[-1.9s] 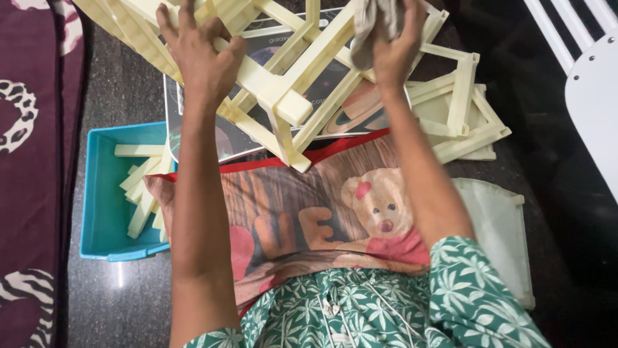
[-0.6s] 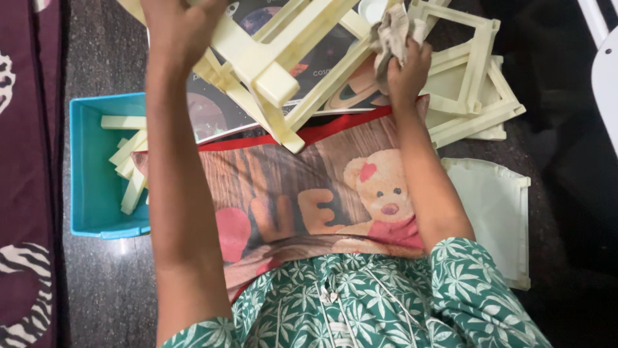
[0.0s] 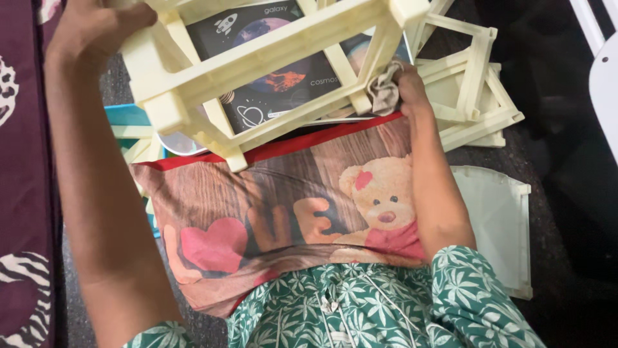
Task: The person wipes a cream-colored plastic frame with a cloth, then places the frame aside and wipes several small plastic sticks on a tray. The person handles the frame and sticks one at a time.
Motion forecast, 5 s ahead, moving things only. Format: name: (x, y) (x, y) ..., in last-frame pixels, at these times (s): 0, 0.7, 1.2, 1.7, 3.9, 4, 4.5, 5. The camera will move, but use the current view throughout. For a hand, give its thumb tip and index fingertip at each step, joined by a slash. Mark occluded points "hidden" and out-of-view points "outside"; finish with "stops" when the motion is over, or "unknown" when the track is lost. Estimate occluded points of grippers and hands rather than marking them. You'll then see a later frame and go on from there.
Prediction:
cream plastic multi-tier rack frame: (266, 48) (197, 53) (201, 49) (203, 32) (283, 12) (281, 10) (266, 11) (244, 30)
off-white wiping cloth: (384, 89) (346, 58) (299, 107) (338, 4) (315, 64) (310, 60) (273, 96) (300, 88)
left hand: (147, 17)/(145, 7) (279, 54)/(251, 67) (266, 50)/(249, 65) (276, 54)/(257, 70) unknown
right hand: (389, 70)/(380, 62) (335, 87)/(332, 70) (313, 107)/(311, 89) (323, 24)/outside (282, 86)/(309, 55) (281, 80)/(309, 46) (274, 119)/(273, 92) (310, 104)/(304, 88)

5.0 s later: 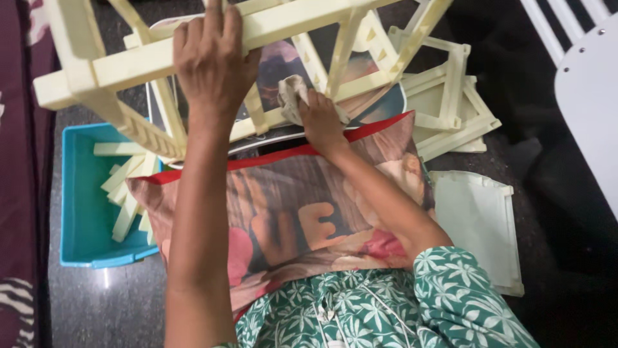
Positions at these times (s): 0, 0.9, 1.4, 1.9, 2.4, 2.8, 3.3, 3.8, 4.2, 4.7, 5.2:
cream plastic multi-tier rack frame: (241, 43) (235, 53) (239, 53) (245, 49) (249, 44) (243, 47) (249, 48) (264, 40) (250, 44) (249, 45) (262, 43)
off-white wiping cloth: (295, 98) (255, 128) (298, 128) (357, 68) (397, 35) (346, 90) (280, 75) (287, 108) (305, 6) (309, 15) (345, 35)
left hand: (246, 47)/(228, 13) (244, 41)/(234, 17) (242, 44)/(235, 17) (244, 45)/(231, 10) (243, 46)/(229, 10) (247, 42)/(232, 9) (264, 45)/(237, 8) (260, 40)/(237, 7) (255, 37)/(232, 6) (260, 41)/outside (257, 39)/(240, 3)
right hand: (304, 113)/(298, 98) (213, 154)/(203, 131) (315, 143)/(304, 132) (346, 98)/(359, 72) (374, 62)/(389, 40) (332, 98)/(352, 75) (243, 95)/(258, 64) (287, 109)/(295, 97) (294, 8)/outside (292, 26)/outside (318, 65)/(342, 27)

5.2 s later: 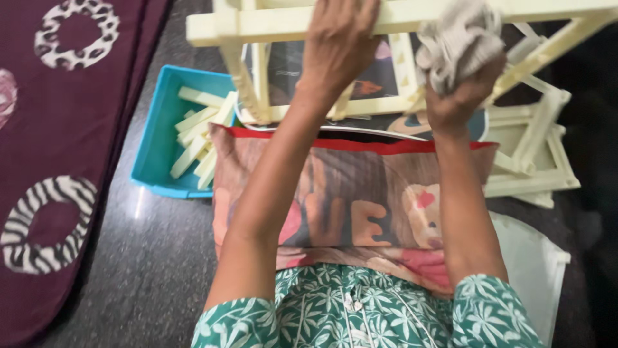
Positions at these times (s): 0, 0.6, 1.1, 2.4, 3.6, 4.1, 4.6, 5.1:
cream plastic multi-tier rack frame: (377, 34) (373, 34) (366, 33) (349, 39) (337, 14) (354, 23) (358, 24) (357, 27)
off-white wiping cloth: (460, 45) (395, 111) (394, 113) (437, 105) (430, 98) (582, 64) (551, 52) (488, 116)
left hand: (371, 29)/outside (373, 24)/outside outside (361, 18)/(369, 8) (516, 17)/outside (452, 49)/(416, 13) (454, 45)/(419, 15) (455, 47)/(416, 19)
right hand: (420, 69)/(459, 37) (389, 125)/(403, 113) (390, 125)/(402, 112) (433, 118)/(441, 104) (413, 127)/(414, 109) (553, 74)/(595, 60) (520, 66)/(571, 49) (486, 111)/(497, 103)

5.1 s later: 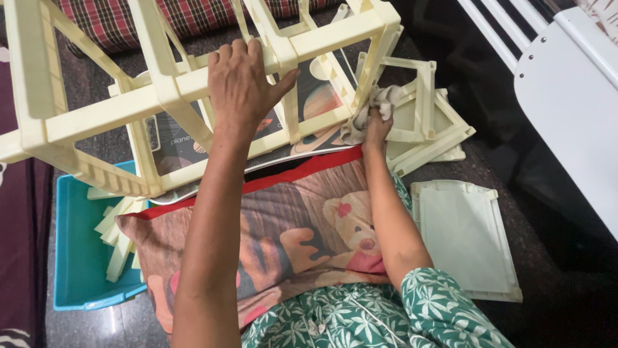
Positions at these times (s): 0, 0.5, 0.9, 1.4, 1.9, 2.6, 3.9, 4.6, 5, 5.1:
cream plastic multi-tier rack frame: (203, 87) (203, 84) (199, 68) (233, 72) (240, 72) (236, 82) (233, 76) (231, 74) (228, 62) (232, 65)
off-white wiping cloth: (377, 108) (395, 64) (357, 115) (290, 155) (272, 172) (293, 138) (293, 139) (293, 144) (272, 158) (272, 159)
left hand: (297, 74)/(252, 63) (297, 73)/(249, 61) (260, 75)/(218, 65) (191, 102)/(156, 86) (262, 174)/(242, 164) (216, 168)/(191, 164) (226, 169)/(204, 167) (227, 176)/(213, 176) stops
right hand: (372, 105)/(379, 95) (415, 60)/(414, 48) (340, 116)/(346, 102) (272, 180)/(281, 154) (273, 186)/(264, 166) (285, 156)/(297, 134) (287, 155)/(295, 132) (282, 155)/(286, 137) (266, 186)/(258, 167) (266, 189)/(258, 167)

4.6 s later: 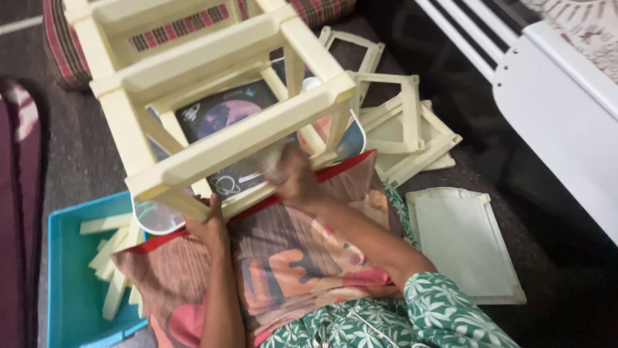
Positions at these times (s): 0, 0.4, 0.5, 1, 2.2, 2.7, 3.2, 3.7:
off-white wiping cloth: (276, 162) (257, 177) (258, 177) (269, 175) (350, 152) (286, 106) (284, 87) (315, 118)
left hand: (214, 197)/(200, 198) (216, 197)/(201, 197) (216, 196)/(201, 197) (214, 197)/(201, 198) (193, 207)/(184, 206) (198, 206)/(191, 205) (201, 207)/(193, 205) (177, 192)/(164, 184)
right hand: (266, 173)/(269, 156) (253, 205)/(244, 186) (254, 207)/(244, 187) (266, 196)/(256, 180) (346, 161)/(357, 149) (250, 120)/(245, 98) (290, 90)/(283, 82) (307, 140)/(288, 133)

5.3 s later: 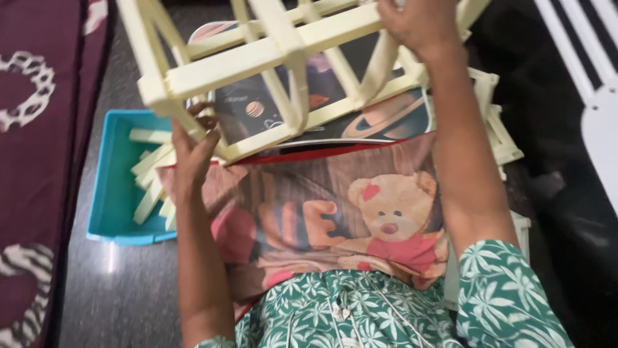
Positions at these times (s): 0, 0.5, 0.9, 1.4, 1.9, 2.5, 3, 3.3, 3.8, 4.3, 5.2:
cream plastic multi-tier rack frame: (304, 53) (306, 54) (311, 51) (269, 57) (275, 54) (273, 38) (274, 49) (277, 48) (268, 43) (267, 55) (299, 43)
off-white wiping cloth: hidden hidden hidden (348, 39) (439, 12) (479, 11) (469, 19) (463, 36) (361, 36) (332, 112) (315, 129)
left hand: (215, 132)/(196, 105) (217, 117)/(196, 105) (224, 123)/(205, 101) (261, 52)/(239, 37) (252, 54)/(234, 52) (243, 58)/(216, 41) (89, 39)/(85, 24) (117, 41)/(95, 21) (234, 25)/(223, 32) (229, 25)/(224, 31) (88, 121)/(73, 82)

